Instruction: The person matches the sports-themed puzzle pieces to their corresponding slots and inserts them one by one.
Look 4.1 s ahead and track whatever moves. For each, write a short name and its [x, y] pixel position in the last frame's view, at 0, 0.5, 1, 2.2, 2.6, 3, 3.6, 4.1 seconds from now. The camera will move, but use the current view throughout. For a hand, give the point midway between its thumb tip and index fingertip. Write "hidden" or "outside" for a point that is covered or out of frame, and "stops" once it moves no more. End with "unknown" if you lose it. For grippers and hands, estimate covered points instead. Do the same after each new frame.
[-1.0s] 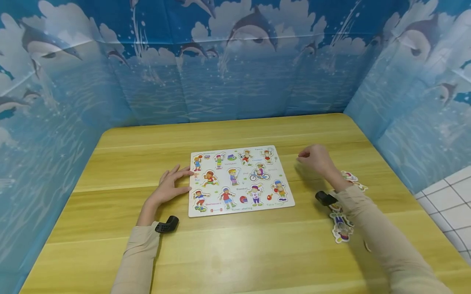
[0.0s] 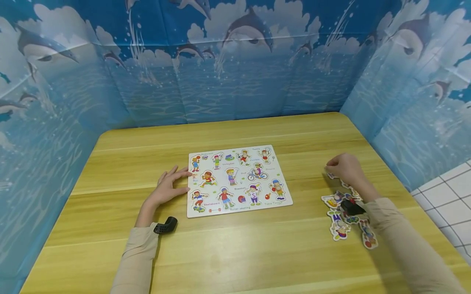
badminton player puzzle piece: [336, 176] [336, 176] [336, 176] [333, 173] [323, 169] [311, 166] [292, 161] [277, 160]
right hand: [333, 167] [344, 172] [345, 176] [339, 173] [332, 169] [321, 165] [301, 161] [287, 158]

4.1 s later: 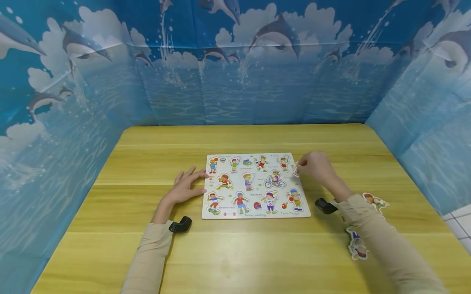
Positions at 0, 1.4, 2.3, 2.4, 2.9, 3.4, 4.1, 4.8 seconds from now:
badminton player puzzle piece: [297, 169] [264, 166] [243, 165] [241, 165] [235, 165] stops
right hand: [307, 168] [272, 166] [249, 164] [248, 164] [242, 164] [240, 166] [243, 164] [274, 167]

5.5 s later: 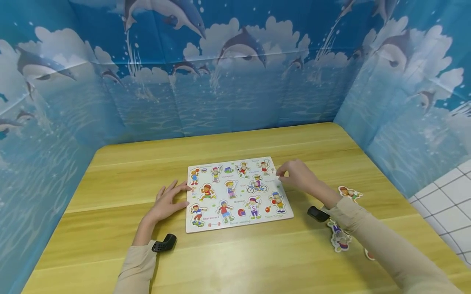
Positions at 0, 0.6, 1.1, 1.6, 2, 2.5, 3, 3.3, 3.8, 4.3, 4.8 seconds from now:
blond golfer puzzle piece: [332, 211] [332, 211] [332, 211] [332, 211] [332, 211] [332, 210] [328, 201] [322, 199] [312, 195] [302, 192] [286, 189]
right hand: [286, 177] [303, 184] [325, 195] [339, 207] [341, 209] [340, 207] [335, 202] [329, 200] [319, 196] [309, 191] [294, 187]

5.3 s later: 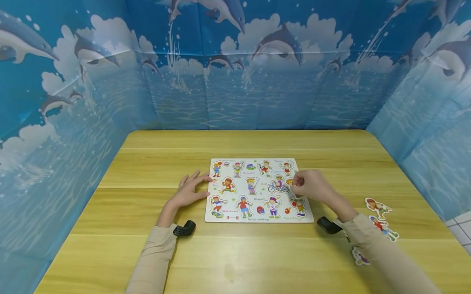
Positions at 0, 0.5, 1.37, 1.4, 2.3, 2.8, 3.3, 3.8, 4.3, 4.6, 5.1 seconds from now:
blond golfer puzzle piece: [294, 189] [279, 186] [259, 185] [258, 185] [251, 185] stops
right hand: [302, 188] [288, 186] [268, 185] [267, 185] [258, 185] [257, 186] [267, 185] [291, 187] [316, 189] [331, 190] [351, 193]

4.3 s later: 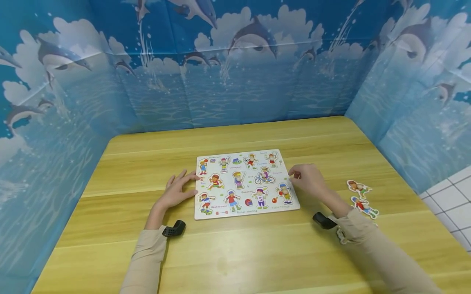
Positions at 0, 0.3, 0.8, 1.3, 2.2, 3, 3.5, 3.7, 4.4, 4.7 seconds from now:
running child puzzle piece: [358, 188] [358, 188] [358, 188] [358, 188] [358, 188] [355, 184] [347, 182] [342, 181] [319, 179] [302, 178]
right hand: [298, 178] [312, 178] [330, 178] [344, 181] [363, 184] [361, 184] [354, 181] [348, 181] [326, 178] [309, 178]

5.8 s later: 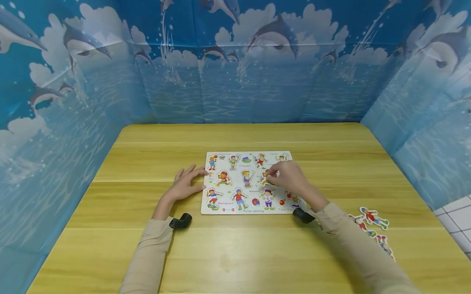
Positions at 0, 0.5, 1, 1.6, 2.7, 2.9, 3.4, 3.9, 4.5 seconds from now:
running child puzzle piece: [267, 177] [252, 177] [238, 176] [224, 179] stops
right hand: [274, 177] [258, 177] [245, 176] [232, 178] [231, 178] [237, 177] [261, 180] [289, 188] [325, 209]

